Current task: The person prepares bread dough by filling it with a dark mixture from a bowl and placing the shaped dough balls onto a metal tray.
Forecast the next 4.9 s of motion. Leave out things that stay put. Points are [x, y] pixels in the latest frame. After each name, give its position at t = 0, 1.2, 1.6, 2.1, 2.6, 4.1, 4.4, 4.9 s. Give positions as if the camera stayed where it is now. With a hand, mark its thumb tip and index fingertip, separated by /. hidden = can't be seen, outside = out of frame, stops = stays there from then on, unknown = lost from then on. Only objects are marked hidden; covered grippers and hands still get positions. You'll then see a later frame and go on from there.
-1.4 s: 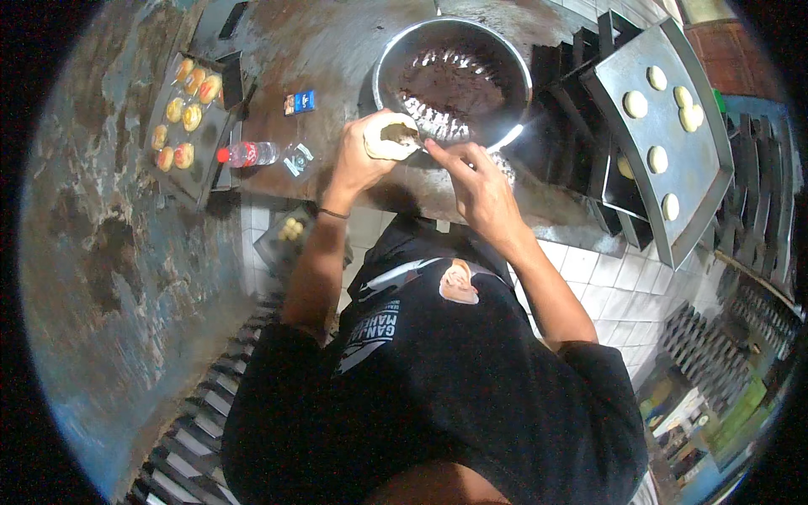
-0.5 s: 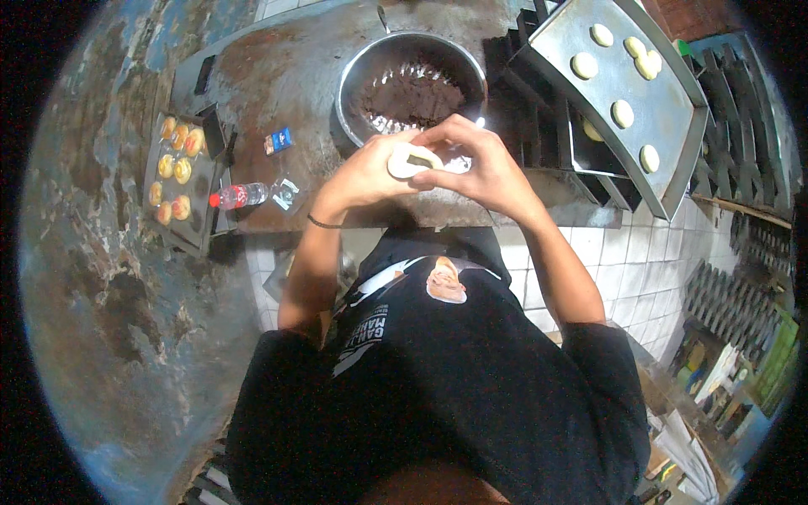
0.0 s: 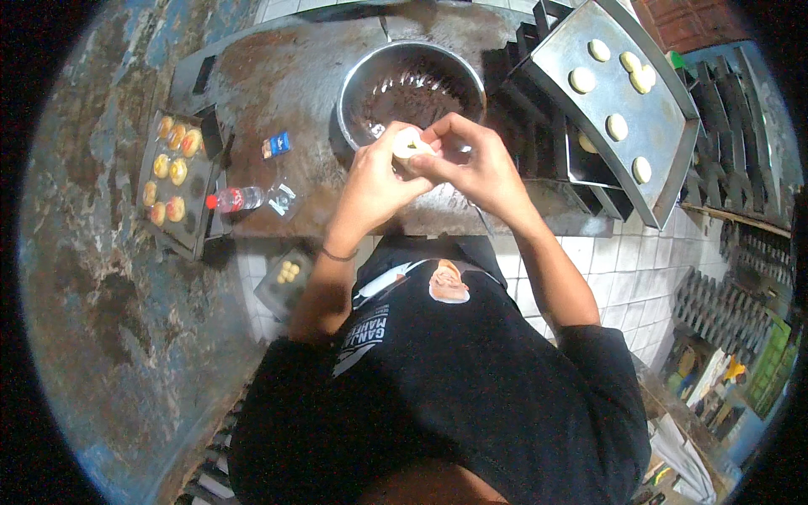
pale dough ball: [410, 148] [471, 129] [580, 132] [665, 174] [657, 103] [631, 97] stops
pale dough ball: [643, 80] [643, 80] [643, 80] [643, 80] [643, 80] [631, 73] [608, 78] [499, 86]
left hand: [438, 171]/[423, 137] [457, 124]/[468, 103] [610, 144]/[606, 112] [674, 180]/[677, 123] [636, 123]/[638, 71] [601, 58]/[596, 58] [581, 38]/[589, 70] [470, 37]/[485, 55]
right hand: [420, 161]/[429, 142] [485, 132]/[483, 110] [556, 147]/[557, 110] [640, 181]/[632, 167] [647, 108]/[645, 92] [633, 74]/[624, 63] [602, 91]/[597, 77] [522, 40]/[502, 62]

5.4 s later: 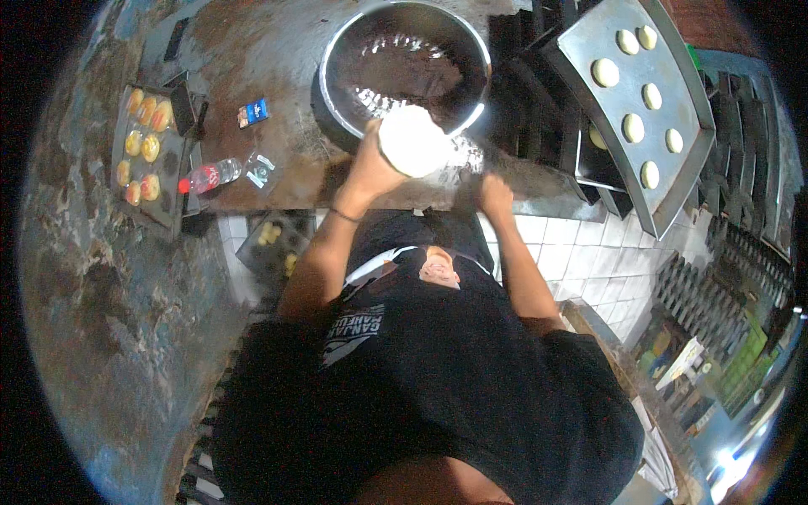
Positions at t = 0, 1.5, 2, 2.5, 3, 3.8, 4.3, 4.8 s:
pale dough ball: [412, 140] [299, 155] [333, 128] [367, 138] [409, 146] [414, 126] [459, 107] [604, 150]
metal spoon: [481, 181] [387, 129] [346, 130] [468, 184] stops
left hand: [426, 156]/[418, 126] [321, 152]/[301, 145] [358, 136]/[341, 115] [395, 146]/[386, 139] [436, 171]/[432, 148] [421, 141]/[427, 126] [472, 122]/[465, 83] [656, 192]/[664, 152]
right hand: [478, 178]/[486, 177] [403, 129]/[396, 134] [399, 155]/[354, 127] [467, 184]/[473, 177] [431, 168]/[427, 133] [441, 147]/[437, 118] [492, 133]/[484, 105] [616, 159]/[616, 127]

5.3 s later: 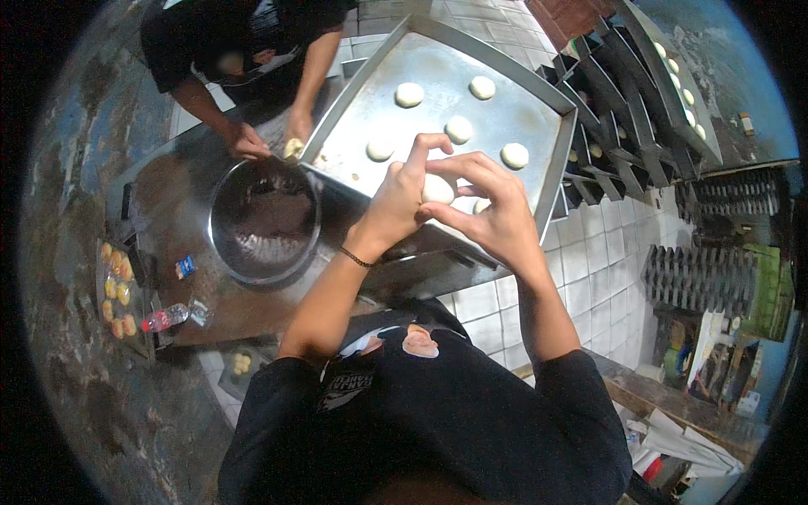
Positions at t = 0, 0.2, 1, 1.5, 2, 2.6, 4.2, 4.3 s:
pale dough ball: [436, 192] [484, 148] [524, 106] stops
pale dough ball: hidden hidden hidden hidden [414, 202] [366, 267] [202, 298] [198, 298]
metal spoon: [353, 294] [353, 294] [353, 294] [353, 294] [353, 294] hidden [284, 248] [282, 244]
square metal baking tray: [442, 136] [442, 136] [452, 133] [446, 133] [485, 117] [448, 142] [454, 145] [454, 145]
left hand: [463, 208]/[441, 146] [467, 188]/[451, 116] [420, 162]/[411, 126] [383, 209]/[381, 198] [464, 132]/[449, 114] [397, 200]/[403, 190] [220, 299]/[218, 293] [217, 296]/[215, 292]
right hand: [431, 210]/[434, 166] [484, 156]/[484, 133] [515, 98]/[519, 87] [582, 251]/[531, 243] [421, 208]/[411, 188] [383, 270]/[371, 246] [296, 252]/[290, 239] [296, 247]/[289, 235]

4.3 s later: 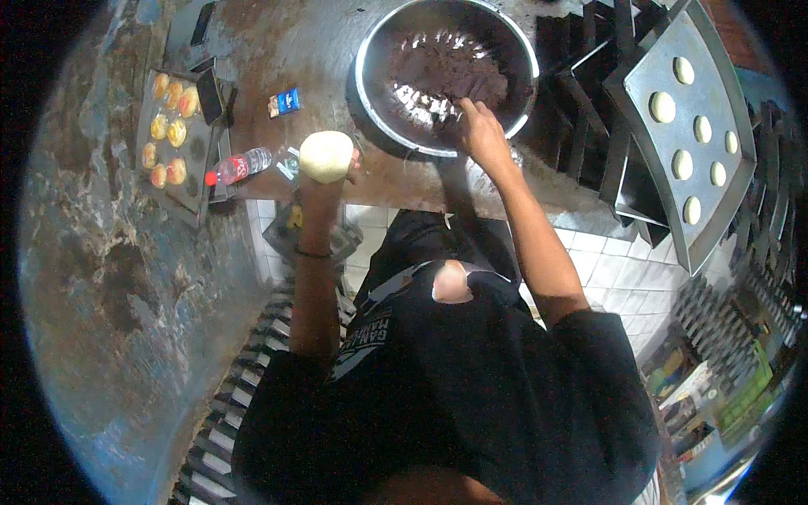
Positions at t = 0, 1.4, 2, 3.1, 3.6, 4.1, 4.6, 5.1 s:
pale dough ball: [326, 155] [374, 138] [444, 168] [453, 185] [441, 174] [481, 180] [541, 215] [536, 214]
metal spoon: [457, 114] [396, 145] hidden [504, 203] stops
left hand: [354, 156]/[348, 149] [403, 146]/[391, 128] [465, 192]/[461, 171] [435, 174]/[460, 158] [446, 155]/[449, 120] [531, 211]/[536, 181] [583, 260]/[597, 186] [570, 259]/[560, 123]
right hand: [470, 124]/[465, 106] [449, 178]/[412, 143] [459, 214]/[474, 145] [478, 200]/[475, 164] [459, 195]/[460, 147] [472, 185]/[474, 154] [525, 221]/[523, 175] [526, 243]/[551, 183]

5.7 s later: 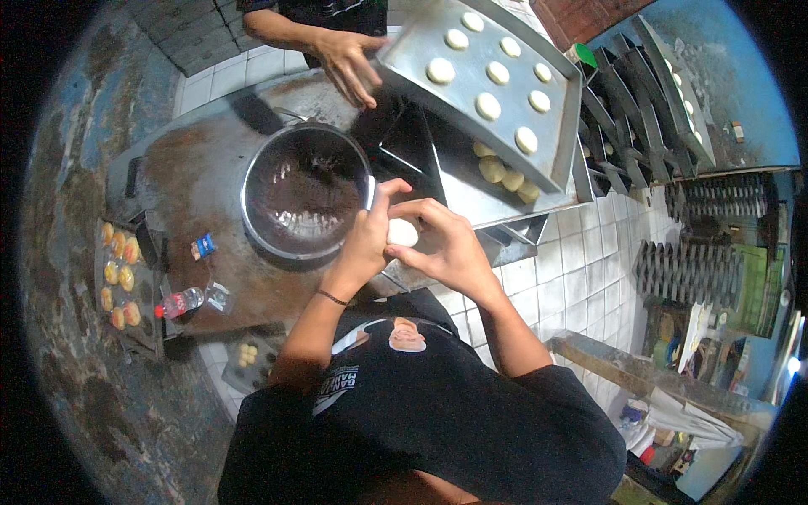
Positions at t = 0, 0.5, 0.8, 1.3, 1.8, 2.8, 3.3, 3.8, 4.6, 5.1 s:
pale dough ball: [401, 234] [459, 186] [455, 194] [463, 187] stops
pale dough ball: [513, 179] [513, 179] [513, 179] [535, 184] [541, 190] [320, 247] [242, 278] [238, 287] [252, 265] [262, 256]
metal spoon: [392, 279] [392, 279] [392, 279] [392, 279] [392, 279] [392, 279] [324, 219] [310, 210] [261, 254] [354, 263]
left hand: [408, 231]/[402, 186] [444, 204]/[425, 144] [425, 195]/[393, 150] [510, 205]/[518, 186] [522, 174]/[524, 176] [350, 256]/[334, 226] [257, 285]/[237, 279] [261, 294]/[235, 280] [279, 262]/[264, 252] [287, 250]/[278, 245]
right hand: [394, 251]/[400, 216] [465, 199]/[460, 175] [451, 214]/[439, 170] [530, 204]/[527, 185] [536, 204]/[530, 192] [363, 231]/[385, 234] [345, 232]/[333, 220] [327, 216]/[316, 206] [293, 252]/[270, 245] [369, 271]/[363, 263]

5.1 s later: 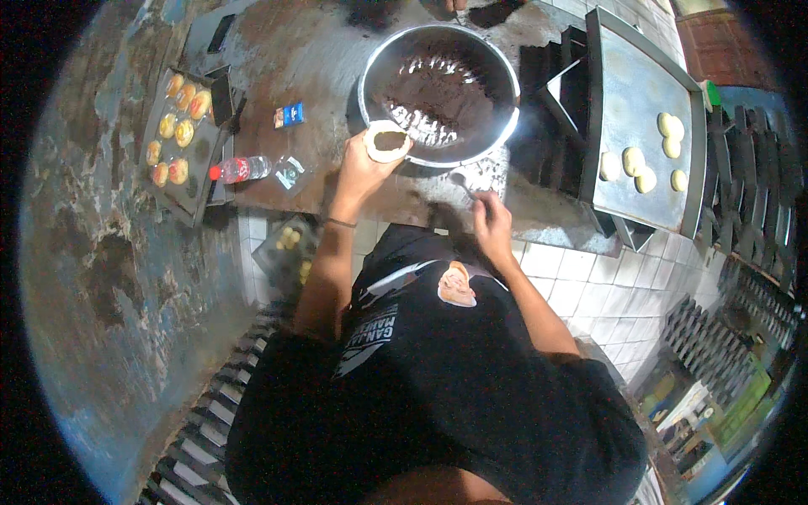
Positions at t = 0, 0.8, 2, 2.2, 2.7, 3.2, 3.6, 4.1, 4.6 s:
pale dough ball: [388, 141] [459, 149] [444, 146] [446, 149] [463, 126] [513, 116] [598, 142] [648, 175] [635, 130]
metal spoon: [468, 188] [491, 217] stops
left hand: [411, 146]/[400, 136] [474, 172]/[474, 148] [450, 139]/[462, 132] [444, 138]/[451, 125] [475, 133]/[471, 113] [512, 120]/[508, 87] [634, 164]/[637, 137] [670, 188]/[677, 133] [625, 137]/[636, 102]
right hand: [478, 202]/[475, 191] [481, 154]/[477, 136] [464, 176]/[463, 133] [465, 171]/[470, 128] [495, 136]/[490, 117] [535, 124]/[528, 113] [589, 150]/[594, 110] [633, 181]/[625, 158] [637, 138]/[635, 120]

